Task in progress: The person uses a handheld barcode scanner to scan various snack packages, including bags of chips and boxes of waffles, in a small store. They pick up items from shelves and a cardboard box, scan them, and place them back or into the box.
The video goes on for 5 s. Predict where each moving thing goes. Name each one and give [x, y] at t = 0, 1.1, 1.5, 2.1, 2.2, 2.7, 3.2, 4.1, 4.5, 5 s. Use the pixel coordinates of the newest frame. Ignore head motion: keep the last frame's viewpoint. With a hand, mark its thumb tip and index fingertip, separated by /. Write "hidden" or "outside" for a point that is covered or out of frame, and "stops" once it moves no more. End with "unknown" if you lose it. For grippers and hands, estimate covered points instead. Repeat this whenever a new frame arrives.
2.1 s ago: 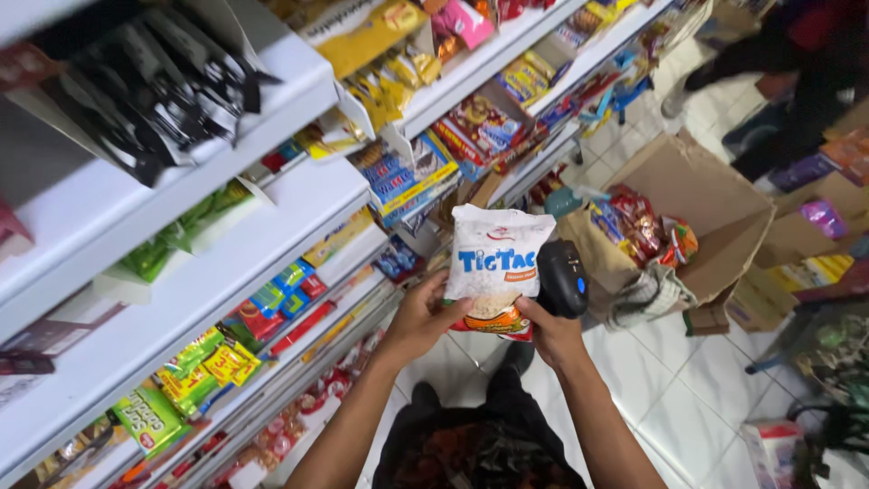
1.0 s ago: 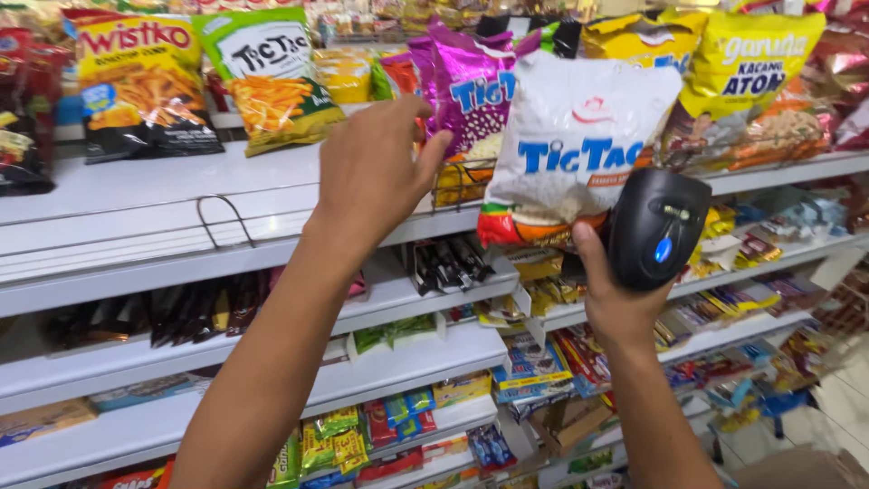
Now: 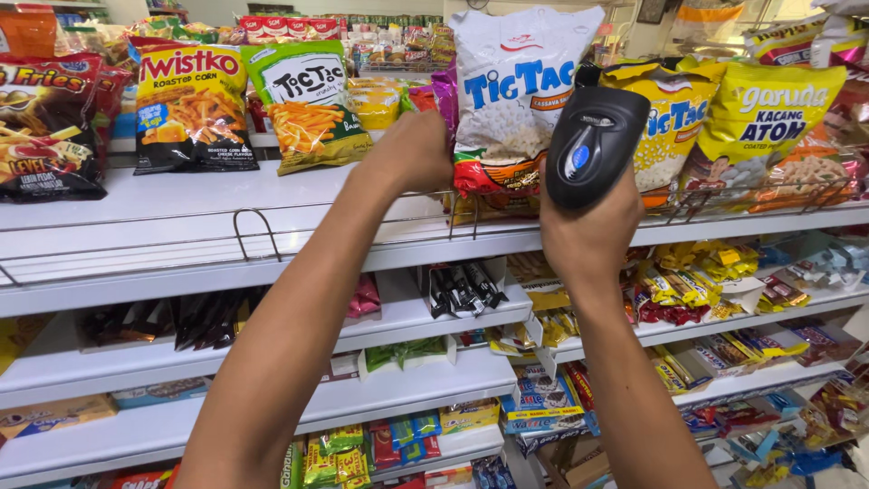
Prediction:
black barcode scanner: [593, 147] [522, 163] [534, 175] [520, 197] [513, 197] [525, 183] [613, 239] outside outside outside
white TicTac snack bag: [516, 106] [504, 89] [493, 97] [482, 113] [478, 113] [496, 125] [471, 152] hidden hidden hidden
left hand: [447, 166]/[435, 157] [481, 160]/[463, 148] [485, 176]/[465, 165] [470, 202]/[466, 180] [466, 202]/[461, 186] [472, 212]/[460, 193] [495, 253]/[491, 240] outside outside outside
right hand: [544, 161]/[581, 138] [519, 204]/[529, 166] [527, 210]/[536, 181] [511, 228]/[524, 158] [509, 231]/[517, 165] [511, 217]/[523, 189] [556, 254]/[575, 218] outside outside outside

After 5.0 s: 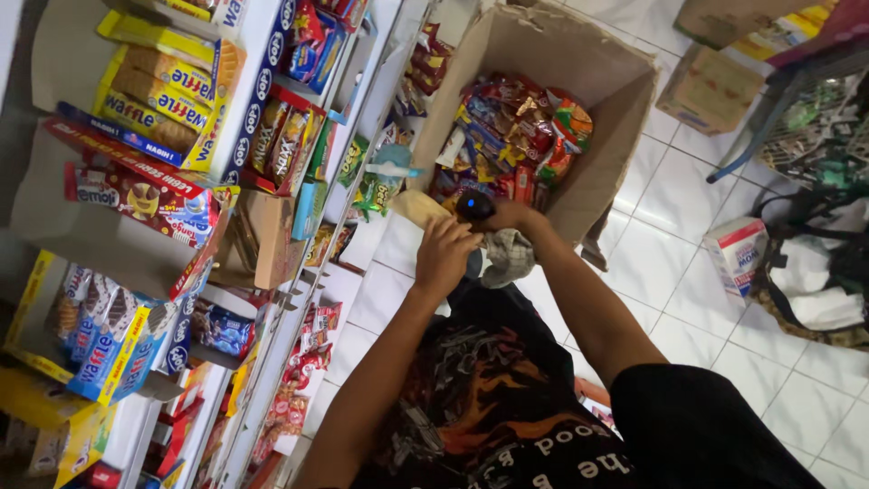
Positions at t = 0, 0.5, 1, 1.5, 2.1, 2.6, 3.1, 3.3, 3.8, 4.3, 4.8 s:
black barcode scanner: [475, 205] [472, 209] [485, 171] [467, 202] [514, 164] [520, 181] [519, 176] [496, 229] [496, 238] [487, 257] [483, 267]
purple TicTac snack bag: hidden hidden hidden hidden [464, 162] [461, 175] [433, 193] [430, 213] [434, 235] [434, 248] [435, 255]
checkered cloth: [506, 255] [506, 255] [506, 255] [506, 255] [506, 255] [506, 255] [501, 240] [497, 253] [489, 271] [466, 286] [467, 266]
left hand: [474, 246]/[478, 236] [474, 246]/[480, 234] [474, 242]/[479, 230] [474, 239]/[468, 227] [470, 219]/[438, 184] [445, 192]/[445, 178] [407, 228]/[417, 207] [400, 241]/[421, 230] [394, 251]/[426, 245] [410, 266]/[428, 247] [413, 270]/[429, 245]
right hand: [475, 228]/[473, 212] [476, 230]/[478, 219] [488, 196]/[487, 178] [467, 219]/[478, 216] [514, 186]/[496, 167] [514, 211]/[494, 184] [502, 205]/[506, 184] [494, 262]/[499, 225] [503, 261]/[503, 238] [471, 291]/[474, 260] [455, 293]/[463, 273]

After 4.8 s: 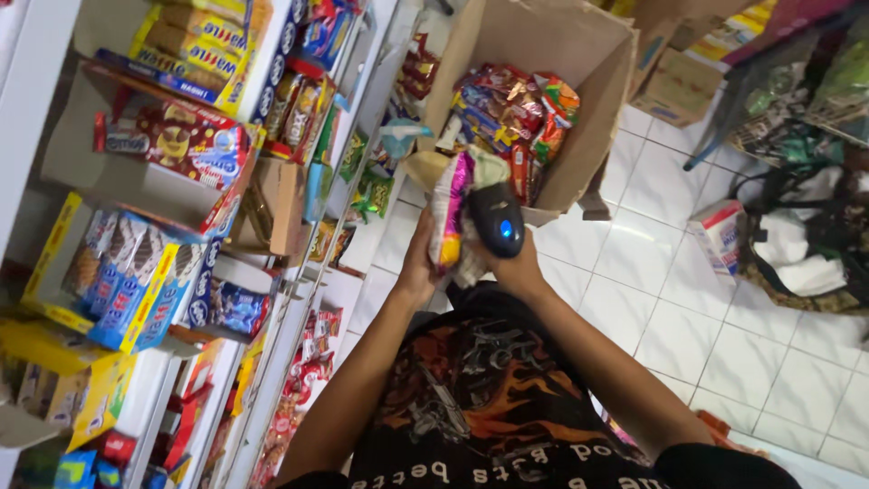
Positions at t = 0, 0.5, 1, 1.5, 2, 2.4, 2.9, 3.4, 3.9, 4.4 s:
black barcode scanner: [497, 219] [550, 209] [561, 166] [521, 188] [515, 189] [510, 211] [451, 246] [399, 294] [361, 327] [342, 334]
purple TicTac snack bag: [449, 211] [461, 224] [459, 229] [461, 227] [460, 230] [452, 232] [407, 261] [357, 322] [306, 361] [280, 354]
checkered cloth: [479, 224] [503, 236] [514, 209] [505, 229] [512, 219] [518, 180] stops
left hand: [429, 224]/[441, 204] [471, 236]/[422, 197] [466, 239]/[424, 199] [462, 234]/[430, 205] [457, 237]/[427, 206] [453, 244]/[420, 210] [404, 276]/[348, 241] [352, 337]/[360, 313] [311, 387]/[310, 352] [295, 375]/[284, 346]
right hand: [471, 247]/[477, 227] [520, 244]/[528, 220] [536, 184]/[550, 175] [523, 214]/[532, 194] [524, 213]/[531, 162] [487, 230]/[489, 219] [434, 275]/[447, 254] [380, 325]/[391, 314] [352, 367]/[348, 339] [336, 367]/[342, 357]

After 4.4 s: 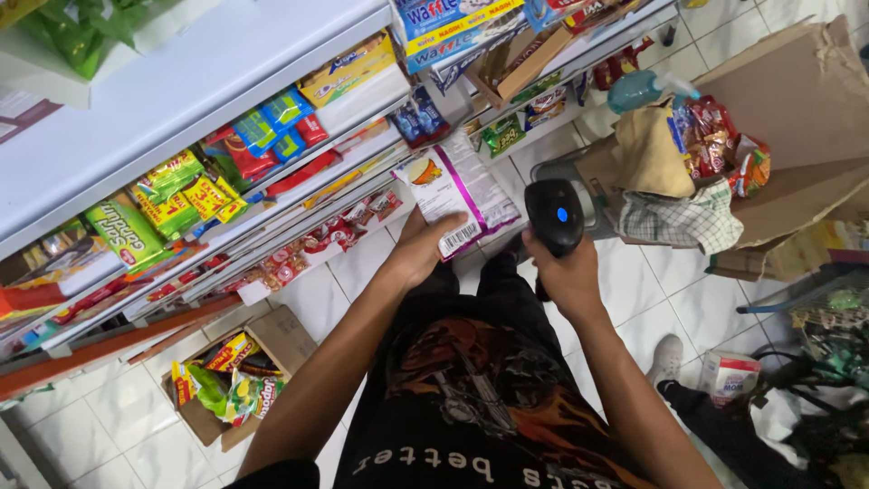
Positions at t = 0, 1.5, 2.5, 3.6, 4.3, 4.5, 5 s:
black barcode scanner: [555, 216] [513, 261] [493, 252] [541, 251] [554, 244] [585, 236] [650, 170]
purple TicTac snack bag: [455, 193] [470, 181] [464, 182] [508, 151] [513, 152] [524, 150] [573, 152]
left hand: [461, 219]/[454, 190] [488, 211]/[473, 181] [475, 217]/[463, 185] [520, 190]/[508, 150] [522, 187]/[512, 154] [533, 194]/[518, 155] [515, 167]/[512, 106]
right hand: [525, 237]/[529, 235] [497, 287]/[511, 276] [481, 279]/[492, 266] [519, 275]/[533, 263] [526, 264]/[538, 256] [541, 241]/[550, 238] [594, 178]/[600, 140]

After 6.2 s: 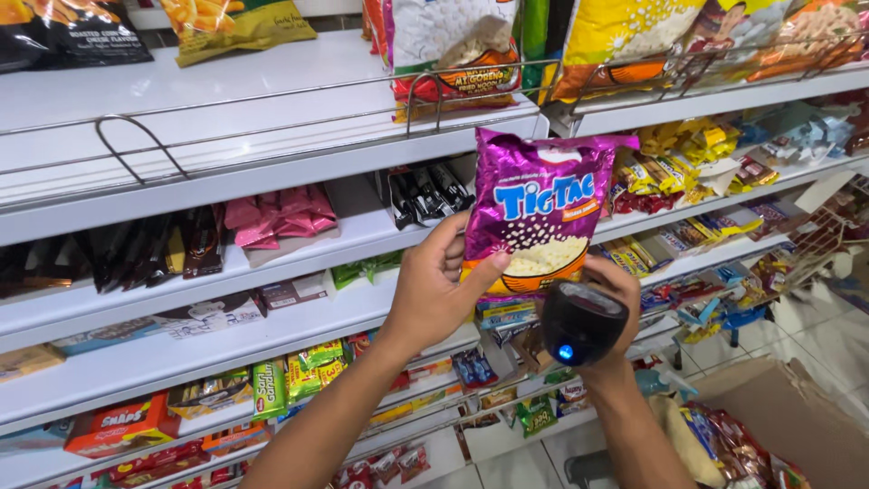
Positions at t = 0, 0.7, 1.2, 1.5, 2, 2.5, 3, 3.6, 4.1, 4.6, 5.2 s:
black barcode scanner: [582, 322] [784, 201] outside outside outside [740, 122] [689, 400] outside outside outside [748, 476]
purple TicTac snack bag: [539, 212] [684, 41] outside outside outside hidden hidden hidden hidden hidden hidden
orange TicTac snack bag: [773, 473] [773, 473] [773, 473] [773, 473] [773, 473] [773, 473] [773, 473] [773, 473] [773, 473] outside [776, 419]
tan cloth: [683, 441] hidden hidden hidden hidden hidden hidden outside [515, 480] stops
left hand: [503, 258]/[495, 219] [555, 54]/outside outside outside outside [617, 143]/[625, 128] [657, 396]/[658, 395] [653, 462]/[661, 448] outside outside [730, 483]/[723, 465]
right hand: [537, 299]/[593, 266] [702, 144]/[750, 124] outside outside outside [670, 137]/[691, 95] [659, 409]/[673, 397] outside outside/[715, 488] outside [734, 484]/[739, 480]

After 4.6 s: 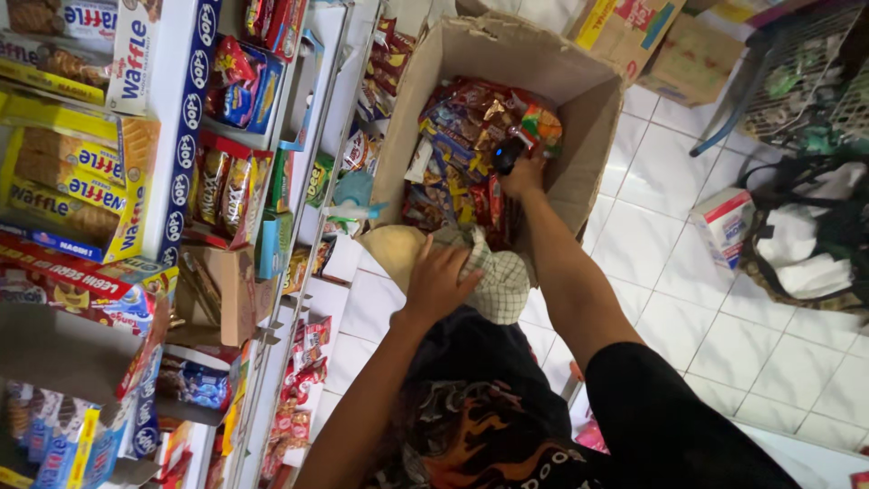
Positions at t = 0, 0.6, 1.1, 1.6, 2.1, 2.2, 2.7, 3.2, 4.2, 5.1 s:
black barcode scanner: [506, 155] [493, 163] [464, 209] [456, 229] [403, 265] [389, 269] [306, 338] [354, 355] [410, 260] [398, 303]
orange TicTac snack bag: [539, 129] [464, 127] [405, 183] [398, 268] [346, 313] [330, 328] [253, 400] [310, 379] [377, 278] [362, 342]
tan cloth: [392, 250] [392, 250] [392, 250] [392, 250] [392, 250] [392, 250] [392, 250] [392, 250] [392, 250] [368, 302]
left hand: [482, 272]/[467, 251] [462, 244]/[452, 221] [432, 259]/[398, 216] [417, 283]/[390, 249] [339, 319]/[345, 294] [321, 337]/[326, 305] [273, 402]/[272, 380] [321, 388]/[321, 382] [375, 288]/[372, 275] [364, 351]/[362, 349]
right hand: [496, 172]/[500, 151] [484, 191]/[490, 170] [453, 248]/[455, 218] [446, 269]/[443, 236] [390, 299]/[397, 276] [379, 305]/[385, 283] [297, 366]/[305, 359] [348, 381]/[351, 374] [408, 272]/[414, 269] [392, 314]/[389, 309]

